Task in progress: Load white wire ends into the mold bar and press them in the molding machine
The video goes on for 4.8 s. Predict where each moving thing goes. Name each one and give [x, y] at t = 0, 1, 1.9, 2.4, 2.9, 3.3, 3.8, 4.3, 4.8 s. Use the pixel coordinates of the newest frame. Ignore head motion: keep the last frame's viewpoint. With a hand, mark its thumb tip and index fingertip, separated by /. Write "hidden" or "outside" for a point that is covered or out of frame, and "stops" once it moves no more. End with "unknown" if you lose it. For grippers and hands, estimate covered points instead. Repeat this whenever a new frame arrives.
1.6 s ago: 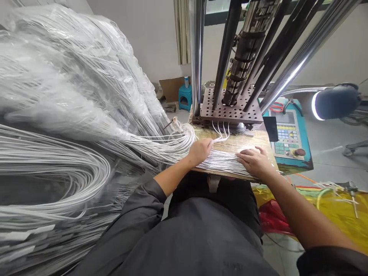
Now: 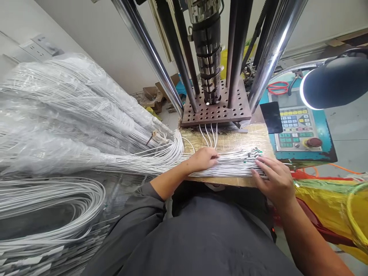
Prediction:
small bunch of white wires with green connector ends: [230, 156] [220, 143] [218, 141] [214, 138] [214, 141] [220, 155] [219, 156] [223, 154] [236, 172]
left hand: [218, 162]/[218, 162] [212, 151]/[211, 154] [204, 153]/[202, 151] [205, 150]/[204, 152] [205, 154]/[204, 154] [209, 162]/[209, 163] [210, 162]/[210, 163] [211, 164]/[214, 159] [222, 160]/[219, 162]
right hand: [253, 171]/[254, 160] [254, 169]/[255, 162] [231, 157]/[240, 141] [243, 152]/[236, 151] [247, 164]/[247, 169] [231, 154]/[228, 157] [234, 160]/[228, 158] [231, 141]/[230, 145] [238, 176]/[234, 175]

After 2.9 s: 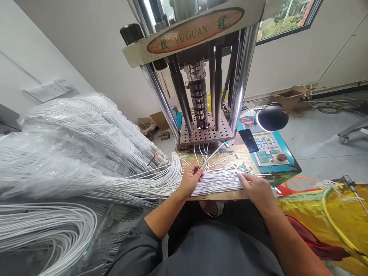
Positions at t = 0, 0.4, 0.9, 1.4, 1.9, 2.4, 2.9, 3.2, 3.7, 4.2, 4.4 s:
small bunch of white wires with green connector ends: [209, 157] [215, 168] [215, 170] [218, 168] [230, 182] [230, 186] [228, 185] [227, 185] [223, 182] stops
left hand: [204, 168]/[202, 170] [208, 176]/[207, 178] [208, 176]/[208, 178] [209, 177]/[211, 173] [217, 175]/[215, 178] [212, 181]/[215, 178] [197, 176]/[198, 174] [197, 179]/[199, 180] [203, 183]/[204, 185] [201, 185]/[204, 188] [202, 187]/[206, 189]
right hand: [237, 175]/[239, 180] [224, 164]/[222, 169] [227, 171]/[222, 172] [222, 156]/[222, 161] [232, 184]/[229, 185] [232, 188]/[229, 188] unknown

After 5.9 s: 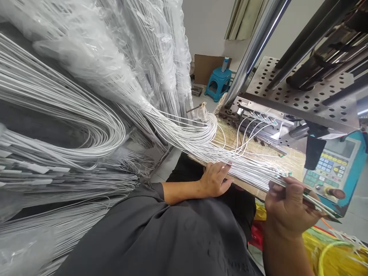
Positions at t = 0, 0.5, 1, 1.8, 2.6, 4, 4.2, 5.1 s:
small bunch of white wires with green connector ends: [266, 173] [266, 171] [264, 167] [271, 152] [264, 162] [280, 173] [288, 177] [284, 187]
left hand: [233, 182]/[232, 163] [233, 175]/[232, 161] [231, 167]/[233, 163] [241, 182]/[234, 180] [250, 171]/[244, 173] [292, 185]/[275, 184] [299, 188]/[275, 187] [297, 196]/[275, 199]

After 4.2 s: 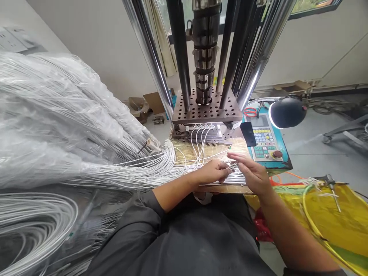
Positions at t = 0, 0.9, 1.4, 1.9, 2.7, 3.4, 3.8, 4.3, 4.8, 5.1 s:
small bunch of white wires with green connector ends: [227, 166] [230, 175] [230, 182] [216, 166] [231, 174] [230, 178] [230, 177] [229, 178] stops
long metal mold bar: [219, 144] [219, 144] [219, 144] [220, 143] [229, 161] [229, 168] stops
left hand: [235, 172]/[226, 179] [239, 177]/[233, 188] [236, 184]/[233, 194] [226, 161]/[219, 165] [228, 180]/[231, 178] [228, 181]/[232, 180] [227, 180]/[231, 179] [225, 180]/[229, 179] [224, 180]/[225, 181] [224, 180]/[225, 182]
right hand: [239, 163]/[231, 156] [239, 179]/[230, 166] [221, 163]/[218, 157] [223, 144]/[220, 140] [243, 173]/[235, 167] [239, 180]/[234, 170] [238, 181]/[234, 170] [237, 179]/[233, 170] stops

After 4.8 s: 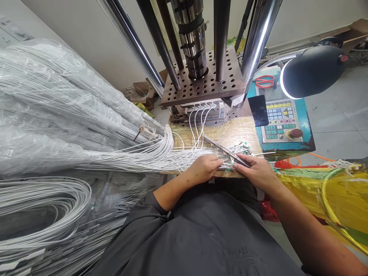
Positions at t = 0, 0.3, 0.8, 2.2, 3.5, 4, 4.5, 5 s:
small bunch of white wires with green connector ends: [224, 163] [224, 163] [223, 163] [223, 159] [221, 158] [220, 158] [218, 159] [217, 158]
long metal mold bar: [227, 152] [226, 152] [226, 152] [226, 151] [226, 151] [225, 151] [222, 151] [219, 150]
right hand: [235, 163]/[233, 155] [234, 163]/[232, 155] [234, 163]/[233, 155] [234, 163]/[232, 154] [234, 163]/[233, 154] [233, 163]/[233, 154] [229, 163]/[232, 156] [224, 161]/[235, 162]

